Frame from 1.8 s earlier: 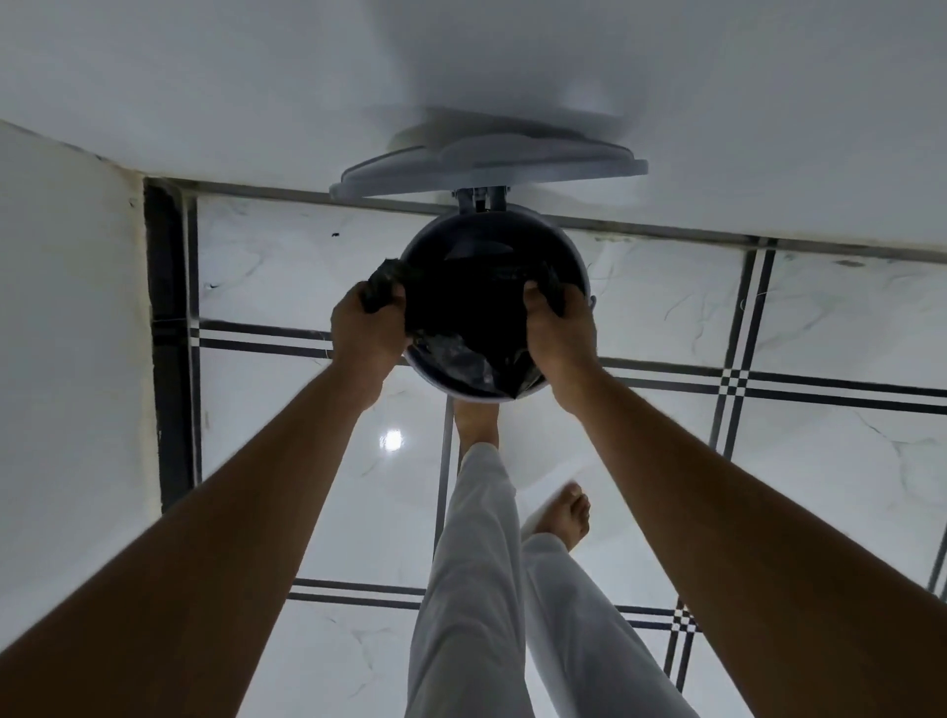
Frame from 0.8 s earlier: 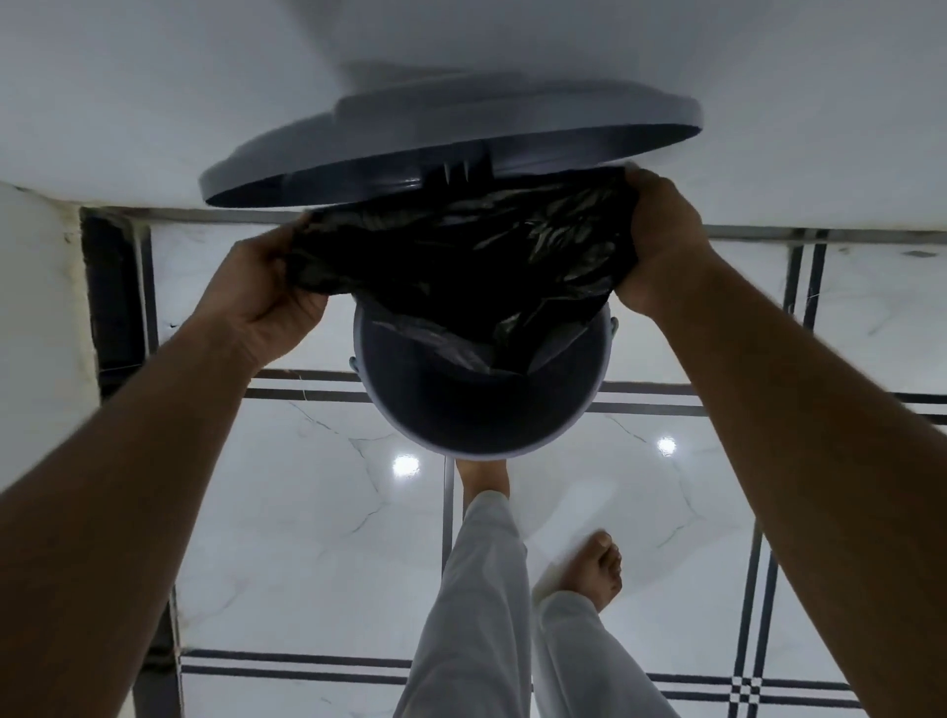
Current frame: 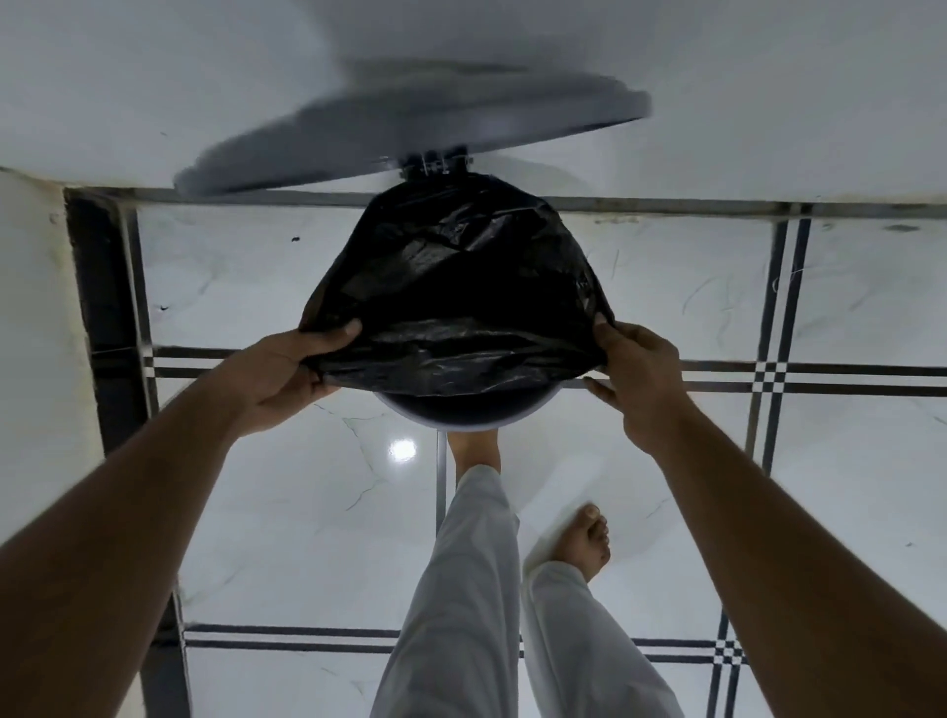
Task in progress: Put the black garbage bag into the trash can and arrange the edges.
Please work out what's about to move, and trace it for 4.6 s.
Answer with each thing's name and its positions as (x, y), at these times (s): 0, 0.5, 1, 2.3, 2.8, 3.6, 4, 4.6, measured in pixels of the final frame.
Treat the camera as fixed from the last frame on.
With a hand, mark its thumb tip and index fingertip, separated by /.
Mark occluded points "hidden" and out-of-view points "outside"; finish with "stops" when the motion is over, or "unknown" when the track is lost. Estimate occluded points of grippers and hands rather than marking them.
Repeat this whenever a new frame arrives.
left hand: (358, 331)/(368, 324) (387, 410)/(387, 400) (378, 419)/(382, 401) (466, 356)/(466, 345) unknown
right hand: (597, 314)/(592, 331) (572, 381)/(567, 389) (562, 386)/(561, 392) (558, 273)/(584, 240) unknown

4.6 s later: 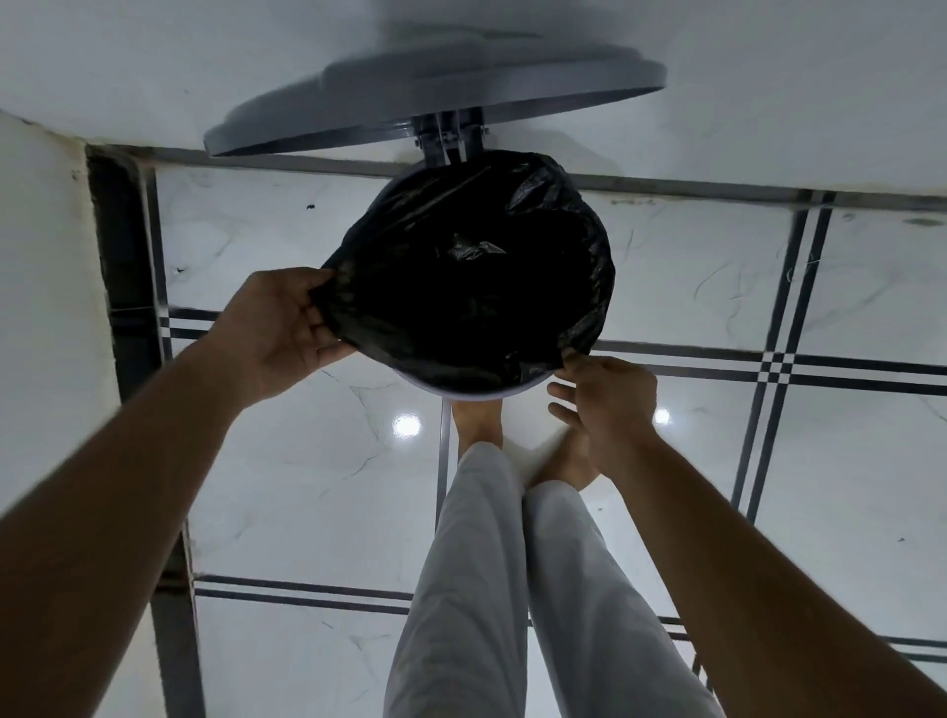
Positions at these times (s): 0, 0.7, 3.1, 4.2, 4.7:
black garbage bag: (473, 272) (485, 287) (475, 272) stops
left hand: (334, 287)/(358, 285) (358, 350)/(345, 347) (355, 243)/(363, 237) (392, 364)/(398, 357) (344, 358)/(377, 345)
right hand: (560, 350)/(562, 367) (578, 376)/(578, 387) (572, 224)/(574, 235) (579, 344)/(582, 346) (601, 339)/(593, 331)

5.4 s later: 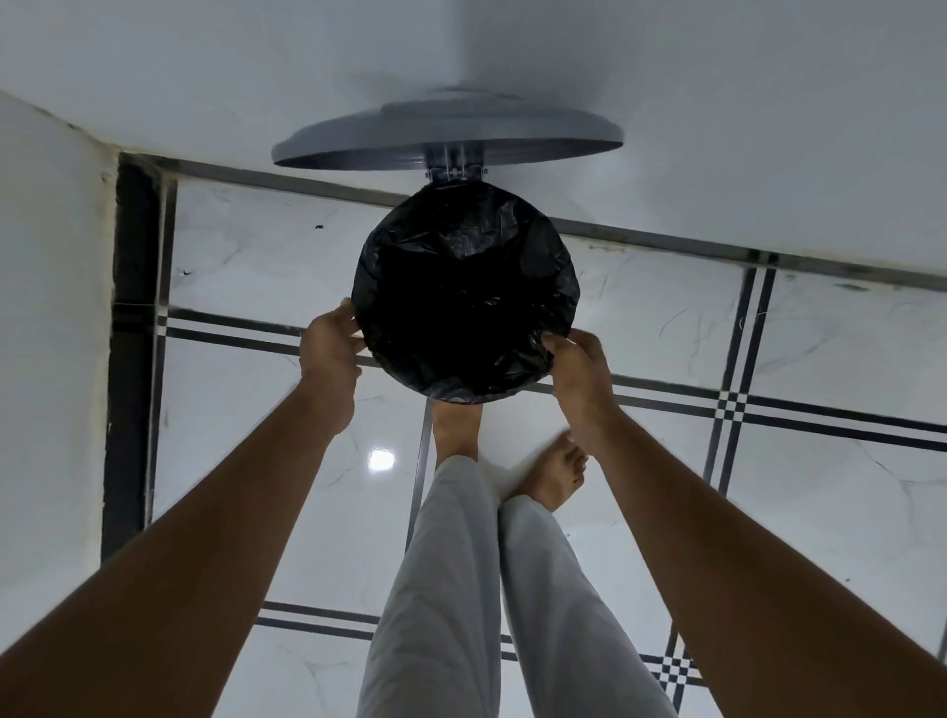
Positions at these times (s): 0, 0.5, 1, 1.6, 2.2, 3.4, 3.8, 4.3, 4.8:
black garbage bag: (465, 292) (461, 292) (470, 394) (474, 295) (474, 292) (469, 291) stops
left hand: (355, 310)/(374, 309) (358, 306)/(375, 300) (359, 309)/(373, 301) (359, 329)/(383, 309) (371, 211)/(384, 232) (443, 180)/(452, 205) (435, 196)/(442, 211) (358, 269)/(365, 293) (380, 341)/(407, 344)
right hand: (550, 339)/(558, 335) (547, 347)/(540, 365) (547, 363)/(542, 381) (569, 345)/(556, 367) (565, 250)/(574, 250) (540, 227)/(555, 214) (533, 235)/(558, 213) (590, 298)/(604, 307) (565, 331)/(557, 352)

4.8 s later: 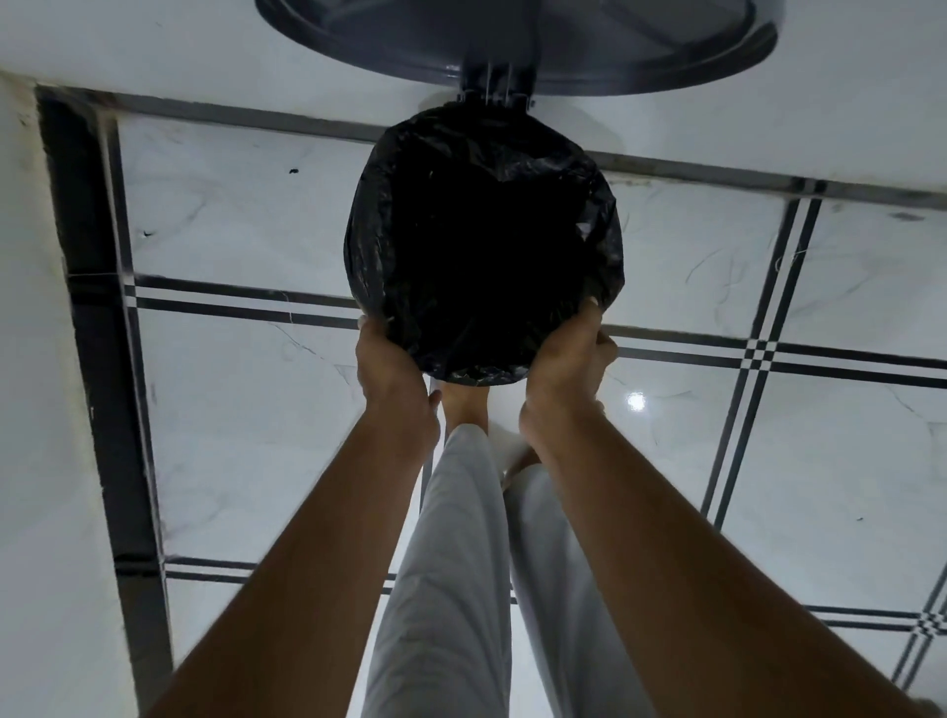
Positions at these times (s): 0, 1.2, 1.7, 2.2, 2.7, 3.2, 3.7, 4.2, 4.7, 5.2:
black garbage bag: (484, 243) (488, 249) (484, 237) (495, 235) (507, 252) (486, 255) (482, 247) (487, 201) (485, 235) (494, 231)
left hand: (379, 319)/(411, 317) (338, 241)/(326, 252) (505, 258)/(474, 236) (513, 277)/(495, 281) (471, 299)/(469, 301) (358, 213)/(365, 207) (379, 135)/(355, 148) (363, 105)/(387, 124) (378, 214)/(383, 249) (334, 255)/(349, 266)
right hand: (599, 297)/(584, 317) (604, 287)/(607, 302) (588, 285)/(633, 283) (568, 291)/(611, 281) (610, 347)/(616, 338) (609, 228)/(652, 206) (566, 172)/(579, 163) (620, 100)/(613, 128) (606, 163)/(596, 227) (641, 181)/(617, 234)

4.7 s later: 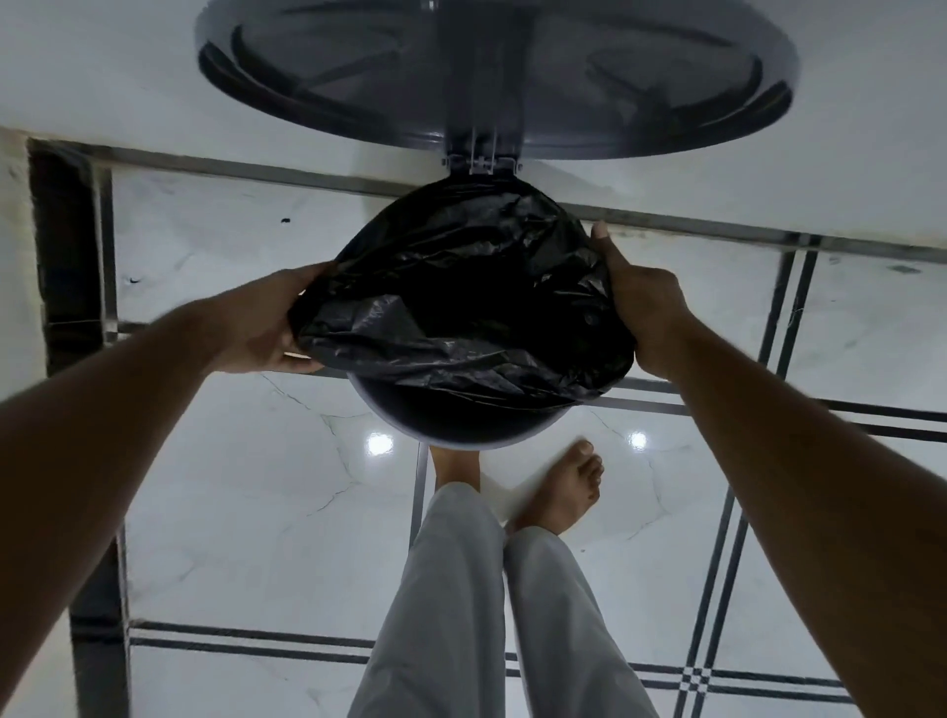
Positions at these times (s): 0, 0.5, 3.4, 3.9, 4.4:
black garbage bag: (468, 293) (476, 292) (475, 309) (470, 307) (469, 316)
left hand: (356, 273)/(362, 306) (308, 314)/(323, 326) unknown
right hand: (592, 223)/(584, 285) (629, 242)/(607, 291) (551, 415)/(549, 415) (587, 409)/(579, 398) (605, 306)/(613, 324)

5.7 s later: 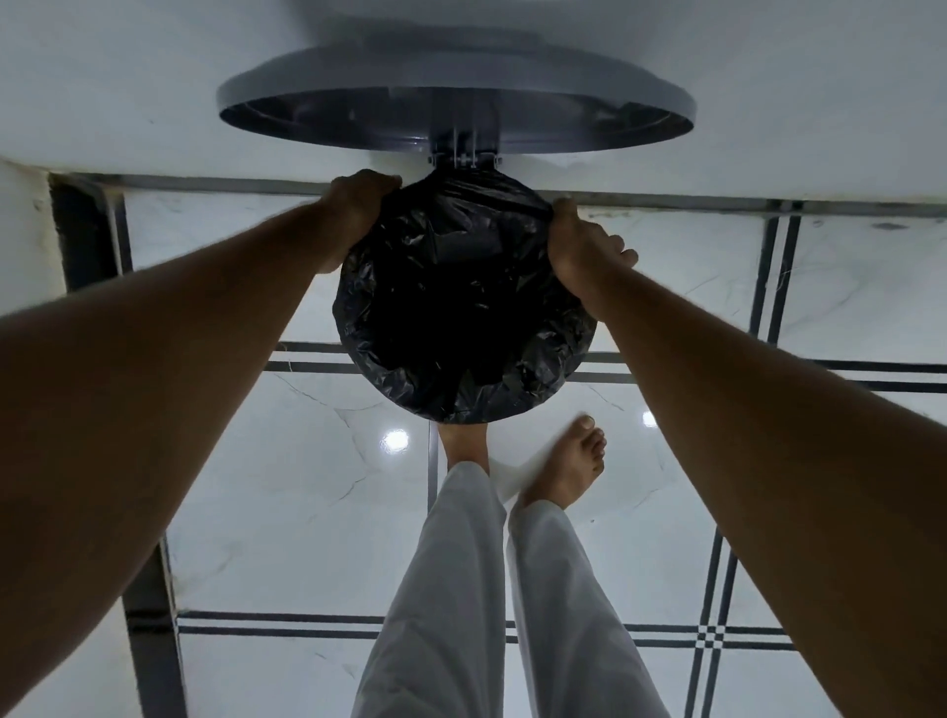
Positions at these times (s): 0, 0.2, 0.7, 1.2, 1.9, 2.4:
black garbage bag: (463, 296) (461, 294) (463, 298) (466, 320) stops
round gray trash can lid: (456, 98) (456, 98) (456, 98) (456, 98) (454, 97) (465, 303)
left hand: (401, 180)/(403, 200) (367, 184)/(376, 192) (376, 217)/(373, 212) (366, 246)/(379, 243) (396, 98)/(374, 10) (439, 304)/(412, 267)
right hand: (582, 200)/(570, 228) (586, 176)/(578, 194) (560, 218)/(559, 204) (561, 260)/(562, 270) (645, 96)/(641, 65) (505, 314)/(527, 276)

